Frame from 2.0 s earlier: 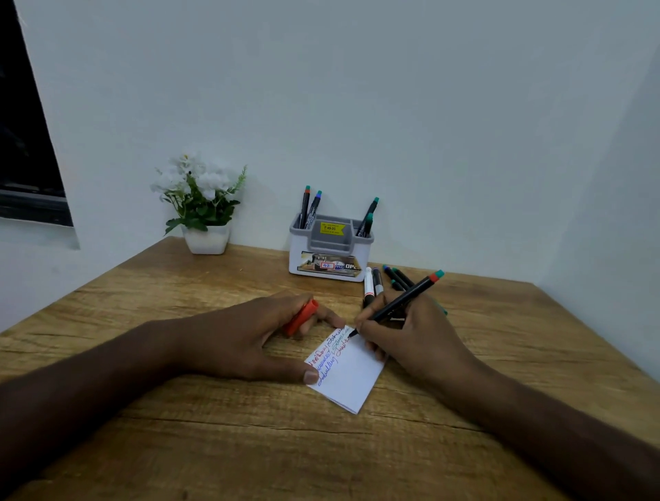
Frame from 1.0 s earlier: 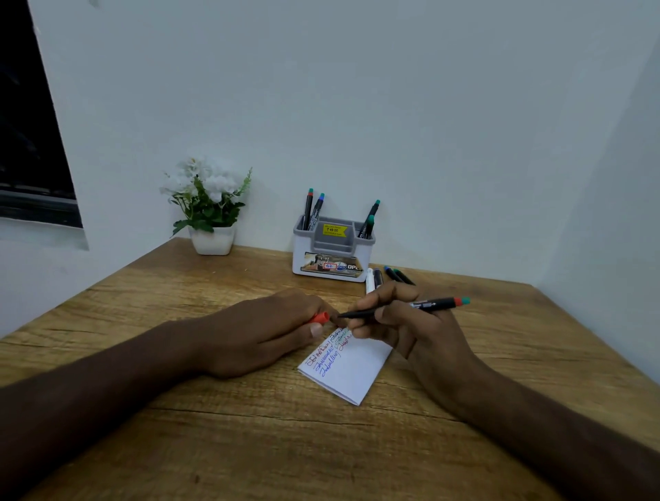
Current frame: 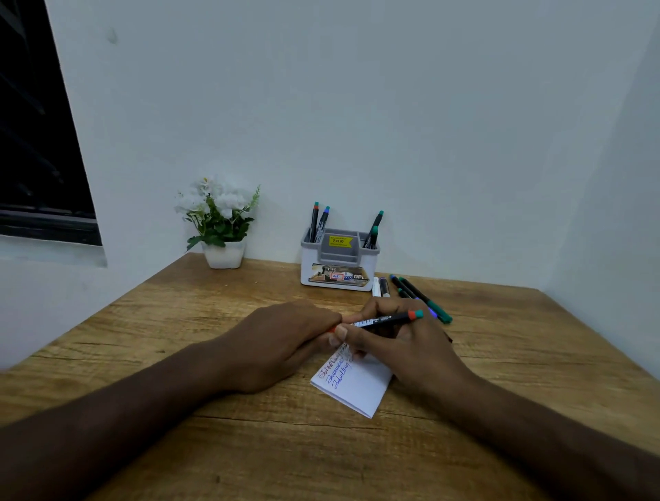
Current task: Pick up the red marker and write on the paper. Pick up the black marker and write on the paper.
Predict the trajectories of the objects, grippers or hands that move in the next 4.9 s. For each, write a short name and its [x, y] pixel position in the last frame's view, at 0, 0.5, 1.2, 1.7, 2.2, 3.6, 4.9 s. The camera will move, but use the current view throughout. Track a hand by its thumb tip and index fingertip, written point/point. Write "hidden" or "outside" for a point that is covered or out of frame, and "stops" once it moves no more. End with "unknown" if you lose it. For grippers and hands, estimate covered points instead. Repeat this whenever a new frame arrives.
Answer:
red marker: [379, 321] [303, 245] [357, 199] [361, 216] [367, 238] stops
red marker cap: [317, 306] [307, 276] [367, 226] hidden hidden hidden hidden
black marker: hidden [431, 308] [431, 308] [431, 308] hidden [398, 310] [393, 335]
black marker cap: hidden [447, 327] [447, 327] [447, 327] hidden [351, 315] [324, 303]
left hand: [338, 334]/[335, 343] [322, 280]/[325, 280] [368, 206]/[362, 200] [374, 219]/[375, 212] [346, 361]/[359, 336] [348, 312]/[334, 328] [328, 371]/[323, 327]
right hand: [344, 329]/[349, 328] [348, 339]/[351, 331] [354, 335]/[351, 333] [356, 337]/[350, 335] [392, 304]/[386, 295] [371, 312]/[365, 309] [356, 367]/[349, 364]

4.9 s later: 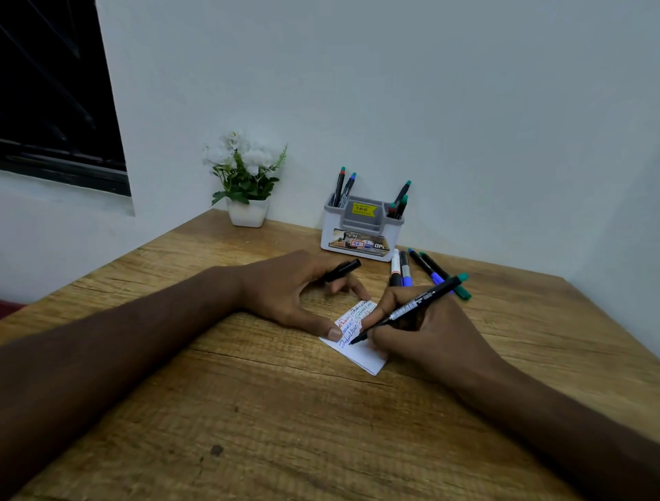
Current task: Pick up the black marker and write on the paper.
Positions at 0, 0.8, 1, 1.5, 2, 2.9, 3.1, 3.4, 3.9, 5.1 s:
black marker: [410, 307] [406, 309] [406, 309] [408, 309] [408, 304] [412, 302] [413, 301] [415, 300] [415, 297] [438, 279]
left hand: [341, 335]/[339, 294] [337, 333]/[338, 291] [337, 331]/[331, 293] [338, 331]/[335, 291] [335, 332]/[342, 288] [338, 333]/[334, 293] [337, 334]/[340, 292] [337, 333]/[340, 290] [339, 334]/[340, 293] [350, 313]/[372, 291]
right hand: [370, 334]/[363, 329] [364, 337]/[365, 337] [363, 335]/[365, 334] [366, 332]/[370, 334] [366, 325]/[369, 329] [369, 320]/[372, 324] [371, 320]/[373, 324] [373, 319]/[375, 323] [376, 316]/[377, 317] [411, 277]/[403, 271]

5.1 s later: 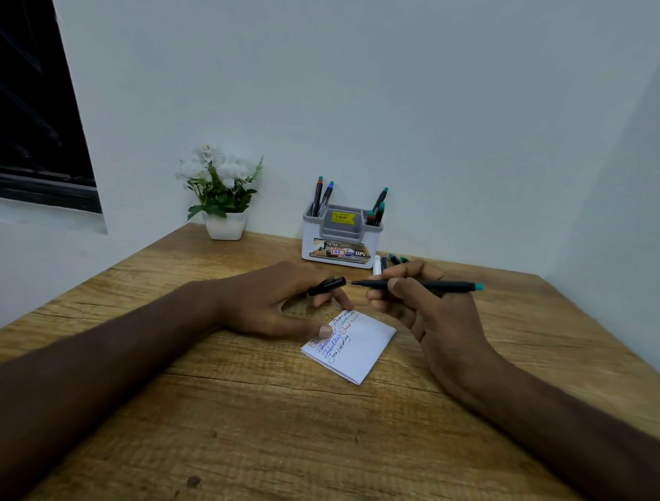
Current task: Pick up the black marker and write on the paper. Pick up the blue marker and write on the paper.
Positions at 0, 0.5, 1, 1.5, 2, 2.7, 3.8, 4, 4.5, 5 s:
black marker: [418, 286] [397, 293] [392, 303] [313, 189] [342, 195] [328, 210] stops
black marker cap: [327, 286] [331, 292] [347, 300] [321, 226] hidden hidden hidden hidden hidden hidden
blue marker: [408, 274] [408, 274] [408, 274] [408, 274] [408, 274] [408, 274] [414, 284] [425, 273] [398, 277] [411, 270]
blue marker cap: [420, 284] [420, 284] [420, 284] [420, 284] [420, 284] [420, 284] hidden hidden [352, 293] [343, 294]
left hand: [333, 325]/[354, 301] [341, 301]/[341, 311] [350, 301]/[347, 303] [324, 218]/[320, 208] [350, 208]/[332, 210] [347, 332]/[361, 308] [344, 338]/[369, 296] [342, 341]/[370, 291] [358, 295]/[349, 311] [348, 291]/[327, 318]
right hand: [391, 285]/[383, 280] [369, 296]/[370, 289] [359, 305]/[361, 299] [349, 322]/[353, 309] [353, 316]/[353, 313] [360, 308]/[360, 306] [426, 296]/[432, 294] [435, 284]/[434, 274] [380, 284]/[361, 277] [417, 252]/[393, 265]

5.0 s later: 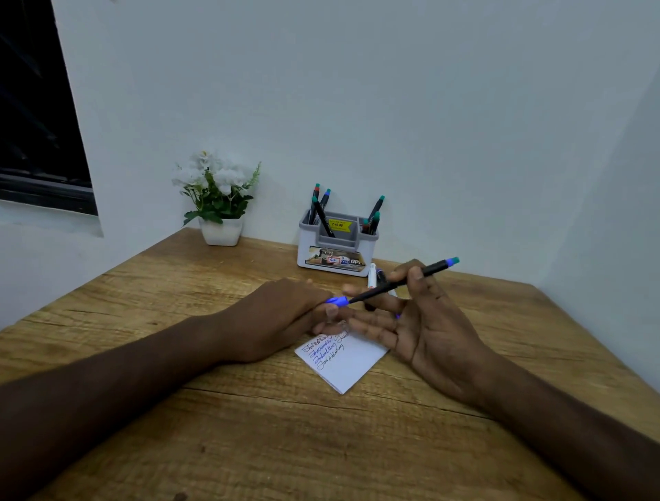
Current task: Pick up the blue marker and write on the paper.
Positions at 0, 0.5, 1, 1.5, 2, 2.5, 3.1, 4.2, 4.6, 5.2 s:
blue marker: [404, 281] [405, 288] [407, 319] [404, 317] [406, 314] [406, 311] [407, 310] [415, 306] [413, 309] [389, 311]
blue marker cap: [337, 303] [328, 306] [333, 310] [321, 307] [321, 305] [321, 307] [322, 307] [323, 309] [330, 312] [338, 315]
left hand: [340, 302]/[320, 328] [336, 358]/[351, 324] [347, 371]/[361, 333] [332, 361]/[350, 327] [333, 363]/[353, 324] [332, 361]/[346, 329] [333, 367]/[351, 329] [335, 361]/[354, 327] unknown
right hand: [410, 264]/[385, 276] [377, 304]/[375, 296] [368, 340]/[364, 339] [363, 336]/[366, 342] [365, 335]/[369, 339] [364, 329]/[367, 332] [368, 327]/[368, 331] [381, 317]/[379, 316] [391, 310]/[372, 307] [359, 313]/[357, 304]

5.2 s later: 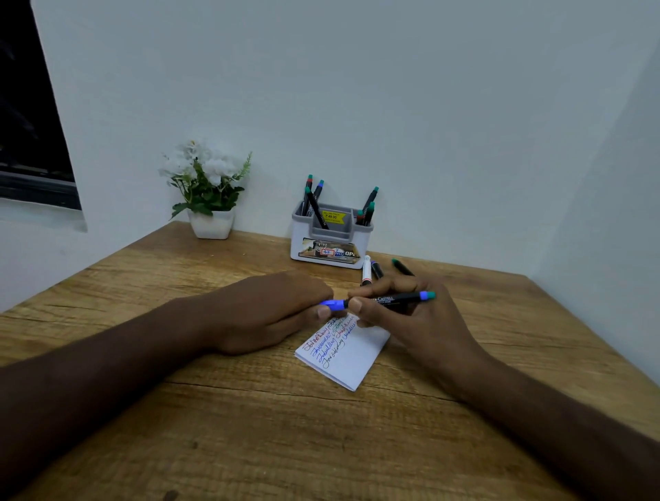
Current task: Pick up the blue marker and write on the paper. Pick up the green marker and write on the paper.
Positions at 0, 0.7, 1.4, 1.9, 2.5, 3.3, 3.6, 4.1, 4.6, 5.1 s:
blue marker: [386, 301] [351, 272] [301, 228] [357, 161] [366, 200] stops
blue marker cap: [334, 306] [324, 284] [316, 265] [362, 194] hidden hidden hidden hidden hidden hidden
green marker: [403, 269] [403, 269] [403, 269] [403, 269] [403, 269] [417, 285] [429, 269] [385, 284] [379, 293] [424, 262]
green marker cap: hidden hidden [442, 293] [442, 293] [442, 293] hidden hidden [335, 306] [330, 298] [316, 293]
left hand: [324, 303]/[331, 303] [328, 294]/[337, 299] [311, 248]/[303, 234] [362, 160]/[352, 160] [346, 231]/[351, 229] [314, 342]/[348, 298] [316, 342]/[354, 293] [344, 330]/[361, 292] [329, 298]/[321, 316] [324, 339]/[325, 308]
right hand: [355, 303]/[353, 294] [356, 319]/[362, 295] [333, 340]/[350, 342] [335, 339]/[354, 340] [339, 335]/[351, 339] [417, 293]/[426, 300] [437, 280]/[440, 267] [359, 291]/[365, 288] [368, 290]/[347, 290] [434, 241]/[390, 266]

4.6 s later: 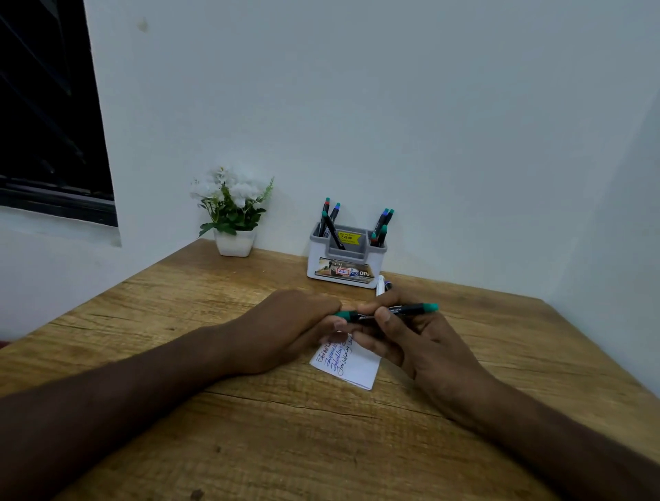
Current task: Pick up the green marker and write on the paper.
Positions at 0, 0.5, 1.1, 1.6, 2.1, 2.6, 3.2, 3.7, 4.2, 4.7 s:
green marker: [392, 312] [436, 284] [404, 335] [405, 323] [405, 331] [398, 338] [398, 333] [400, 329] [400, 324] [414, 313]
green marker cap: [345, 316] [332, 310] [328, 316] [328, 320] [327, 317] [327, 320] [328, 320] [328, 320] [328, 321] [332, 324]
left hand: [344, 315]/[336, 333] [338, 355]/[340, 325] [334, 345]/[338, 336] [331, 357]/[333, 332] [332, 359]/[342, 331] [332, 360]/[329, 338] [334, 361]/[328, 343] [334, 361]/[332, 338] [334, 360]/[331, 343] [336, 352]/[333, 332]
right hand: [382, 309]/[362, 309] [445, 264]/[403, 287] [369, 361]/[358, 357] [370, 339]/[364, 341] [373, 349]/[366, 351] [360, 357]/[358, 361] [360, 351]/[360, 356] [364, 347]/[360, 351] [371, 343]/[364, 346] [381, 329]/[376, 326]

